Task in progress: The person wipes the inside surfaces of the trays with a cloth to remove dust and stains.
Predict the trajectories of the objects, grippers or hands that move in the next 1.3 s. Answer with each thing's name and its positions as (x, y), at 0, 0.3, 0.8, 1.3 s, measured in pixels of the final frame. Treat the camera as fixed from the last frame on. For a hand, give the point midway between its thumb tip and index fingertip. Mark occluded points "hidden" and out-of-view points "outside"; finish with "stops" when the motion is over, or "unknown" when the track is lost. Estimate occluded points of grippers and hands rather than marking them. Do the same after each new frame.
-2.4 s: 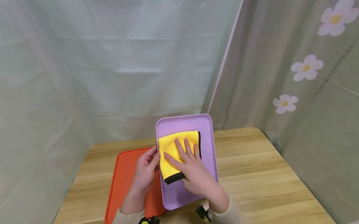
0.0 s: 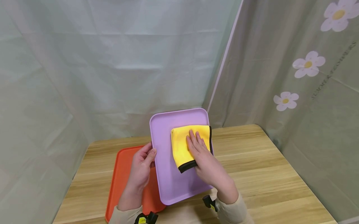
yellow cloth with black trim: (191, 147) (191, 147) (190, 147) (184, 151)
right hand: (188, 148) (188, 148) (188, 149) (181, 153)

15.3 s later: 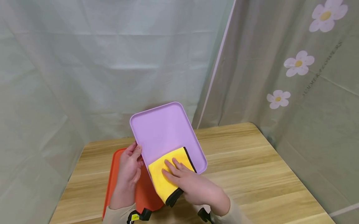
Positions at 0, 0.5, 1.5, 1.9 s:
yellow cloth with black trim: (173, 174) (175, 172) (184, 167) (180, 172)
right hand: (169, 180) (175, 174) (182, 170) (179, 176)

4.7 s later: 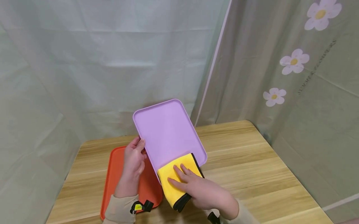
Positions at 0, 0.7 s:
right hand: (176, 187) (182, 183)

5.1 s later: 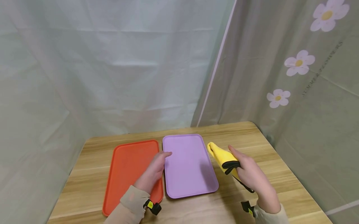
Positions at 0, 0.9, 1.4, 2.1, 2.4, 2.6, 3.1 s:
yellow cloth with black trim: (225, 160) (224, 160) (223, 163) (230, 142) (225, 147) (228, 149) (229, 153)
left hand: (163, 153) (164, 154) (161, 152) (126, 156) (114, 157) (108, 159) (106, 160)
right hand: (228, 155) (227, 155) (223, 156) (230, 138) (226, 143) (224, 151) (224, 159)

